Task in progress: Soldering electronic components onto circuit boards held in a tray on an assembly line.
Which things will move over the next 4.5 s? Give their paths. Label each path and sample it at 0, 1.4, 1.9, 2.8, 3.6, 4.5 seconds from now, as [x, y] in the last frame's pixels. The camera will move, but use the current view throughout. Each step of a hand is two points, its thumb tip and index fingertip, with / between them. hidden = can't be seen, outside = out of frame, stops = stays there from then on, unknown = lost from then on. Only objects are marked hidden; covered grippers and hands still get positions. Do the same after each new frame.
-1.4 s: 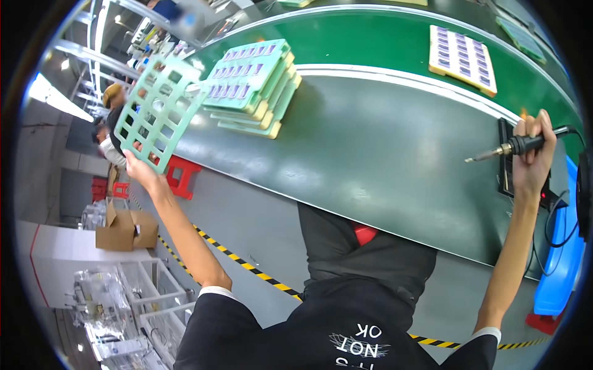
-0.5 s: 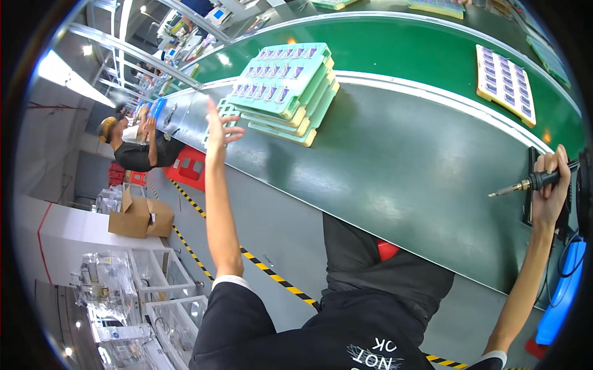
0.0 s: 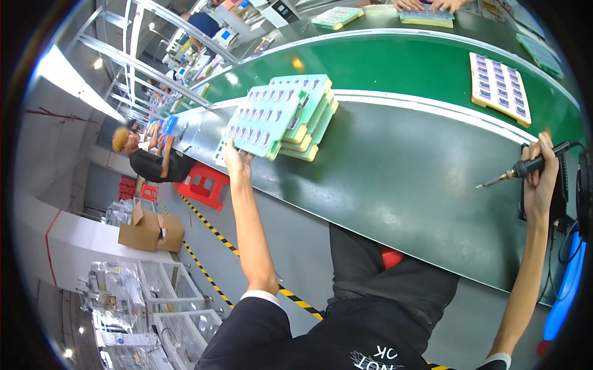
green tray of circuit boards: [265, 118] [412, 202] [412, 206] [413, 206] [407, 203] [408, 203]
black soldering iron: [524, 168] [528, 177] [516, 184] [445, 159] [402, 201] [392, 200]
left hand: [231, 136]/[239, 129] [413, 89]/[419, 89] [427, 136]/[445, 131] [424, 142]/[441, 140] [412, 139]/[429, 127] [413, 139]/[428, 133]
right hand: [545, 138]/[539, 150] [545, 135]/[539, 158] [534, 140]/[527, 162] [468, 147]/[455, 148] [401, 211]/[413, 197] [393, 206]/[403, 198]

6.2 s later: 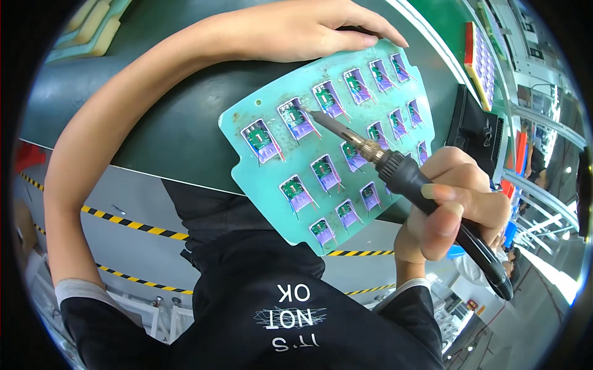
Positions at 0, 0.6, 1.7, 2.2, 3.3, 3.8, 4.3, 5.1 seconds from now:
black soldering iron: [398, 172] [373, 161] [383, 167] hidden [405, 184] [381, 170] [372, 169] [444, 155]
right hand: [441, 216]/[449, 193] [400, 186]/[424, 172] [411, 192]/[433, 179] unknown

